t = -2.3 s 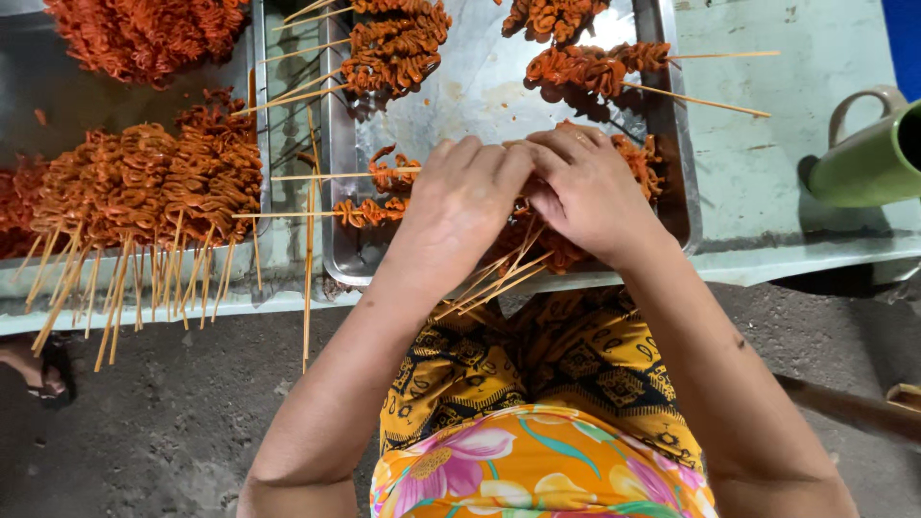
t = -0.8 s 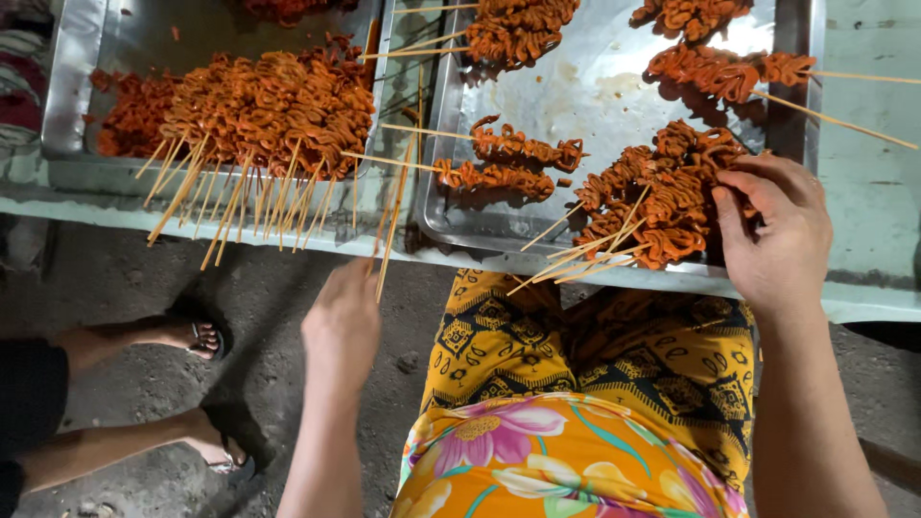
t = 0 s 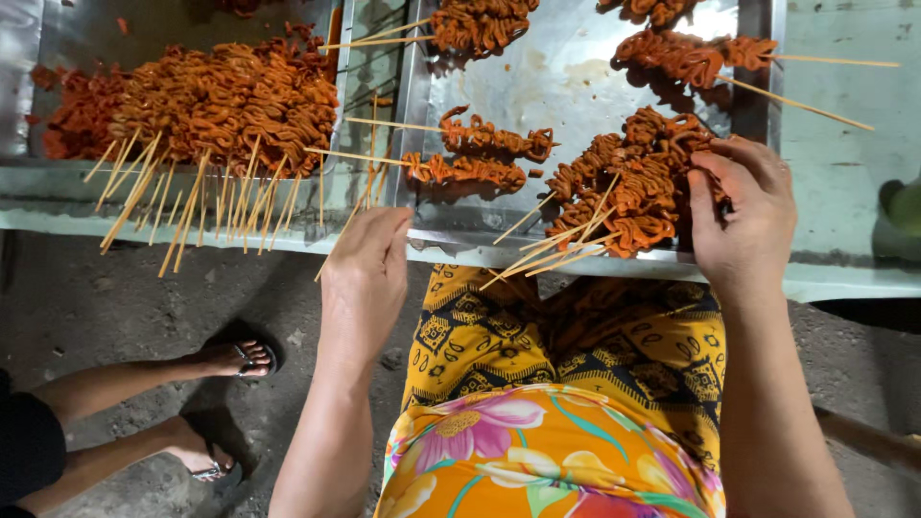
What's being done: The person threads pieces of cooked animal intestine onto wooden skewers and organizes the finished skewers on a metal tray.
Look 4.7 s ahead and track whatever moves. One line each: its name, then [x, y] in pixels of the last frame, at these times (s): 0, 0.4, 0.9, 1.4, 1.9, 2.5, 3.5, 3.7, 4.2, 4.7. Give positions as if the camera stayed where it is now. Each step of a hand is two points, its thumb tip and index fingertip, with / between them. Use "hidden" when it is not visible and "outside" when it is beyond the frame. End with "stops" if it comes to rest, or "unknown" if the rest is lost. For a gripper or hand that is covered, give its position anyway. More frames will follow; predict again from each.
thin intestine skewer with a curled end: [495, 140] [495, 140] [515, 115] [512, 57] stops
thin intestine skewer: [465, 170] [465, 170] [498, 130] [501, 83] stops
bunch of intestine skewers: [614, 194] [614, 194] [614, 194] [614, 194] [641, 195] [515, 142] [508, 158] [510, 148] stops
skewer of folded orange intestine: hidden hidden hidden hidden hidden hidden hidden [514, 140] [614, 177] [615, 179]
left hand: [404, 230]/[403, 214] [406, 171]/[428, 126] [435, 118]/[435, 115] [598, 229]/[566, 201] [547, 249]/[577, 206] [420, 219]/[445, 174] [463, 168]/[457, 165] [472, 163]/[465, 155] [569, 206]/[568, 191] [565, 214]/[561, 205]
right hand: [699, 181]/[701, 168] [696, 183]/[698, 172] [698, 181]/[702, 174] [704, 180]/[705, 166] [705, 179]/[707, 170] [707, 180]/[708, 168] [662, 174]/[661, 161] [665, 171]/[659, 158] [637, 178]/[633, 147] [715, 148]/[710, 115]

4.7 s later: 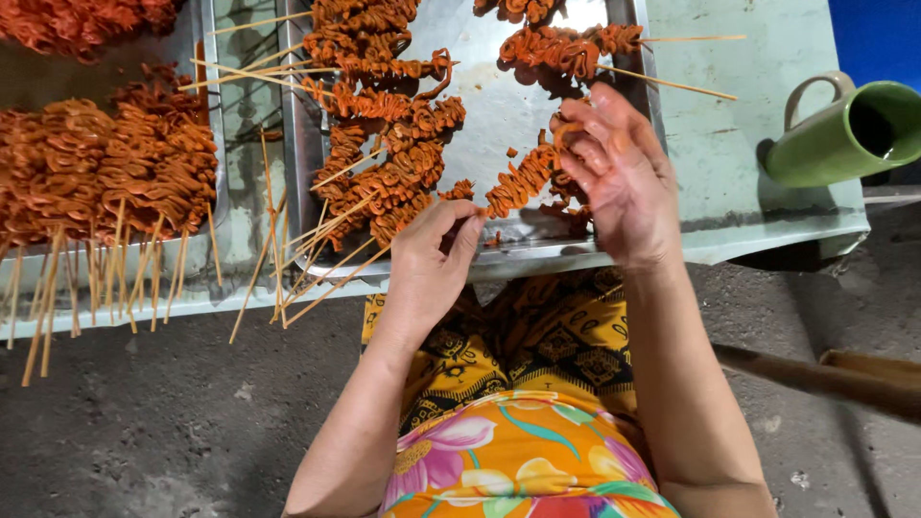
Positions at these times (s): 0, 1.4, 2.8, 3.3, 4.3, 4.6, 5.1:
skewer of folded orange intestine: [521, 180] [522, 188] [531, 181] [532, 185] [498, 163] [499, 161] [525, 183]
left hand: [480, 222]/[475, 213] [480, 224]/[475, 216] [493, 222]/[491, 208] [492, 226]/[490, 213] [463, 208]/[458, 199] [462, 210]/[457, 200] [475, 222]/[470, 212]
right hand: [605, 137]/[596, 105] [565, 164]/[566, 154] [557, 168]/[549, 149] [546, 183]/[540, 157] [606, 181]/[608, 166] [568, 217]/[562, 207] [601, 145]/[594, 135]

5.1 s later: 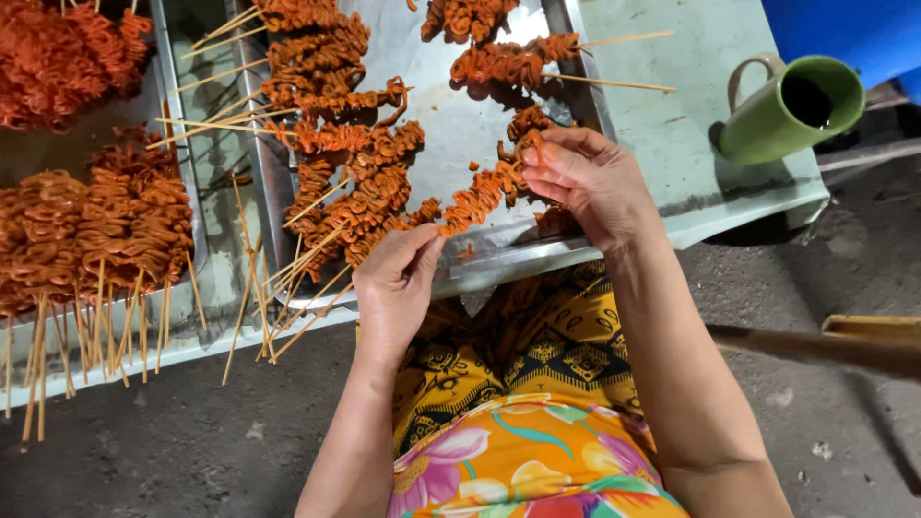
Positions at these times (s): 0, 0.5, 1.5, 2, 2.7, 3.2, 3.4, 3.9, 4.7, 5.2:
skewer of folded orange intestine: [484, 193] [480, 192] [473, 184] [487, 177] [489, 185] [488, 190] [487, 182] [443, 170] [451, 178] [474, 194]
strand of orange intestine: hidden hidden hidden hidden hidden hidden hidden [566, 188] [534, 175] [534, 174]
left hand: [441, 236]/[434, 227] [442, 235]/[435, 224] [440, 230]/[434, 222] [454, 231]/[448, 219] [460, 231]/[452, 225] [461, 230]/[454, 223] [449, 228]/[445, 221] [420, 224]/[417, 219] [423, 232]/[422, 224] [440, 243]/[434, 234]
right hand: [550, 148]/[544, 139] [542, 153]/[536, 143] [518, 156]/[517, 143] [485, 193]/[488, 154] [511, 163]/[501, 136] [518, 154]/[497, 148] [531, 147]/[518, 136] [562, 190]/[567, 181] [551, 162]/[539, 153] [551, 159]/[544, 143]

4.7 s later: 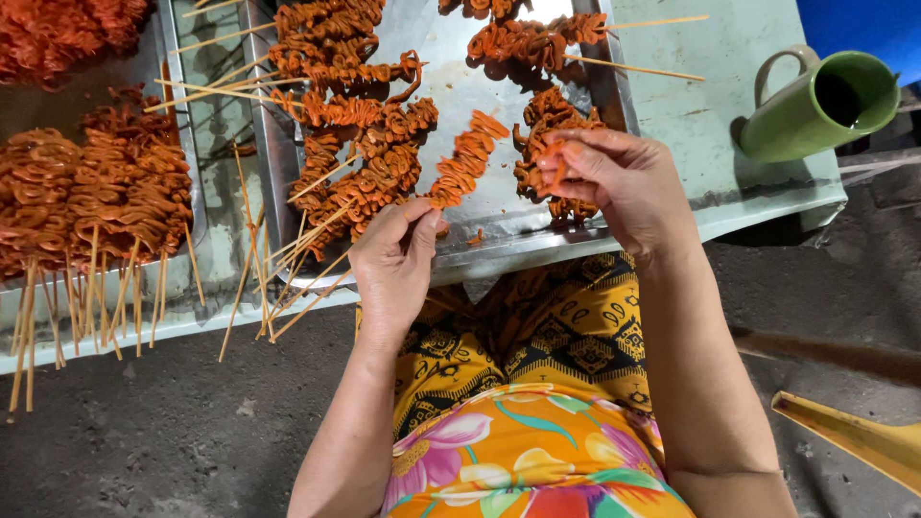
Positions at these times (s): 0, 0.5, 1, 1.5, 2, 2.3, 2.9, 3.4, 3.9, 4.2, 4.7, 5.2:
skewer of folded orange intestine: [466, 160] [489, 177] [486, 175] [488, 176] [497, 185] [502, 188] [502, 187] [502, 179] [505, 185] [506, 188] [502, 176] [500, 173]
strand of orange intestine: [553, 161] [552, 161] [544, 154] [541, 151] [555, 157] [553, 158] [548, 161] [538, 157] [539, 164] [538, 167] [533, 154] [536, 150]
left hand: [435, 215]/[433, 207] [452, 227]/[446, 217] [451, 225]/[445, 215] [453, 226]/[447, 217] [457, 228]/[451, 219] [459, 228]/[455, 221] [457, 229]/[453, 219] [457, 221]/[453, 211] [461, 227]/[457, 217] [461, 227]/[457, 217] [459, 224]/[453, 214] [455, 222]/[447, 213]
right hand: [572, 149]/[559, 138] [571, 145]/[564, 129] [566, 161]/[567, 134] [555, 161]/[559, 136] [578, 136]/[576, 130] [574, 130]/[572, 128] [563, 139]/[567, 133] [549, 149]/[545, 131] [551, 151]/[547, 144] [547, 158]/[544, 151] [557, 148]/[551, 128] [562, 146]/[549, 173]

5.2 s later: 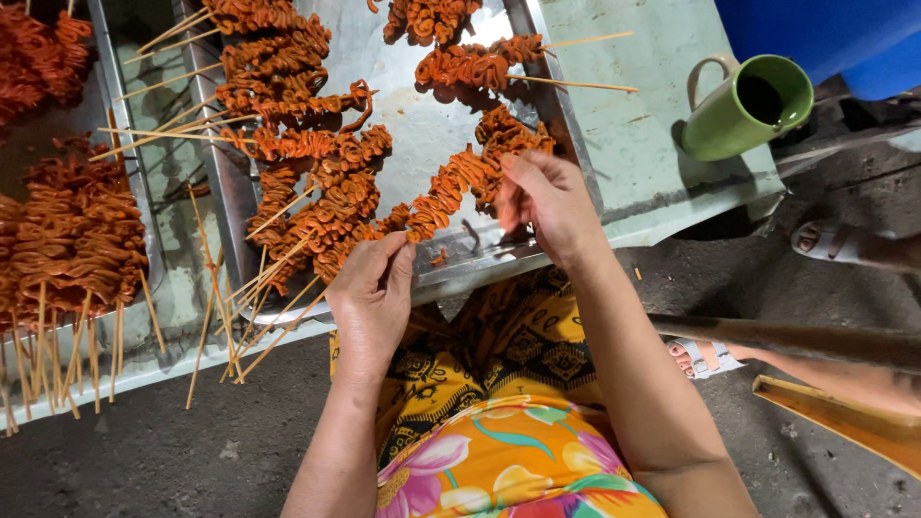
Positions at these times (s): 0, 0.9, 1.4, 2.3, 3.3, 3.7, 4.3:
right hand: [507, 160]/[500, 186] [499, 163]/[499, 151] [500, 161]/[495, 150] [506, 157]/[493, 144] [498, 177]/[497, 158] [500, 172]/[498, 157] [481, 185]/[474, 156]

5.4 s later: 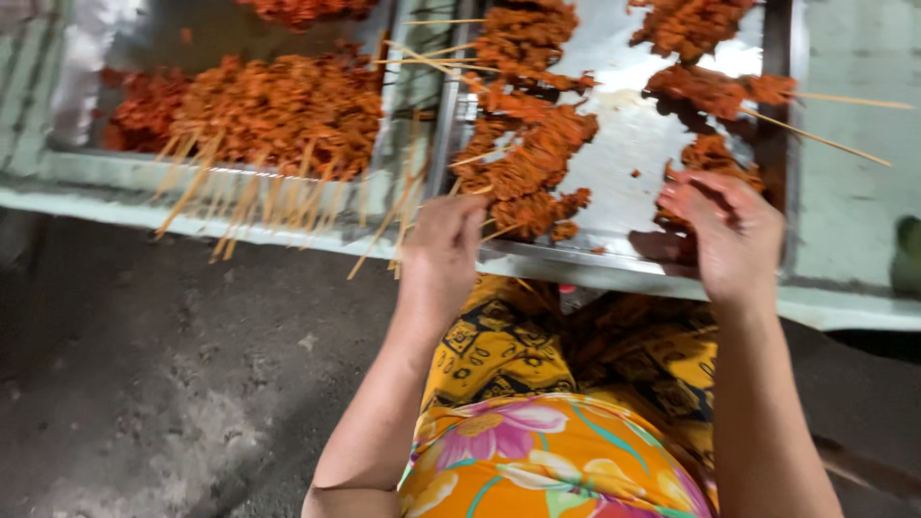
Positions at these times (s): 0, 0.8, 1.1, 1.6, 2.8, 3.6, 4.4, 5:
skewer of folded orange intestine: [544, 152] [239, 92] stops
thick skewer of folded orange intestine: hidden hidden [521, 165] [527, 163] [682, 183] [675, 187] [669, 190] [660, 180]
left hand: [479, 210]/[477, 200] [317, 161]/[298, 136] [507, 224]/[510, 205] [487, 200]/[487, 180] [612, 220]/[615, 209] [621, 215]/[624, 205] [623, 213]/[626, 202] [615, 207]/[616, 195]
right hand: [686, 191]/[682, 179] [681, 194]/[679, 181] [680, 192]/[675, 178] [671, 195]/[668, 182] [638, 210]/[652, 171] [679, 186]/[675, 176] [719, 169]/[697, 159] [713, 173]/[697, 174]

